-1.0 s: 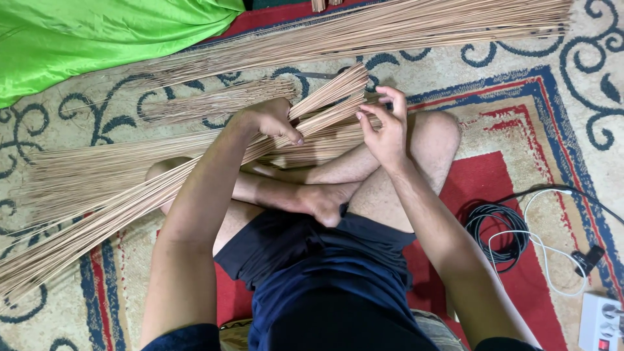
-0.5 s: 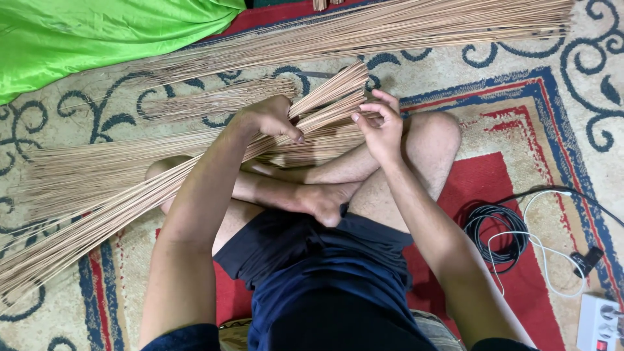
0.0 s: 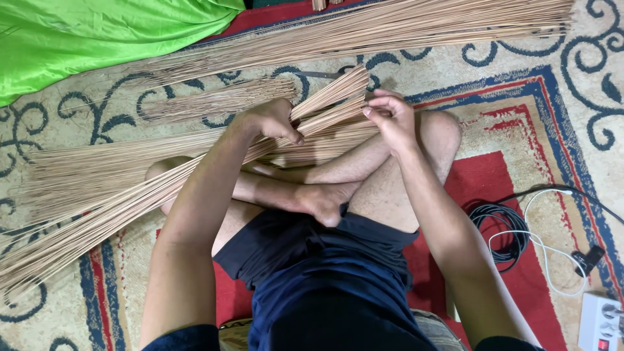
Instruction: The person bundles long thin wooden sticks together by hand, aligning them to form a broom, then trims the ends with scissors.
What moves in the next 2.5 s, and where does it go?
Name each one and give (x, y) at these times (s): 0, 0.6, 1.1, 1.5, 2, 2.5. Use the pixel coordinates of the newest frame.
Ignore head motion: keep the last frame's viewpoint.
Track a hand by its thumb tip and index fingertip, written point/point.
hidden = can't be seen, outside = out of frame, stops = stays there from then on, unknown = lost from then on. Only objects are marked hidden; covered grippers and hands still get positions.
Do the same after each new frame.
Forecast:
left hand: (301, 142)/(289, 132) (296, 142)/(285, 131) (301, 143)/(288, 131) (304, 161)/(296, 150) (299, 148)/(290, 141) (308, 155)/(288, 143)
right hand: (364, 110)/(370, 103) (348, 113)/(353, 105) (371, 102)/(371, 99) (408, 79)/(385, 95) (347, 108)/(347, 105) (346, 103)/(343, 104)

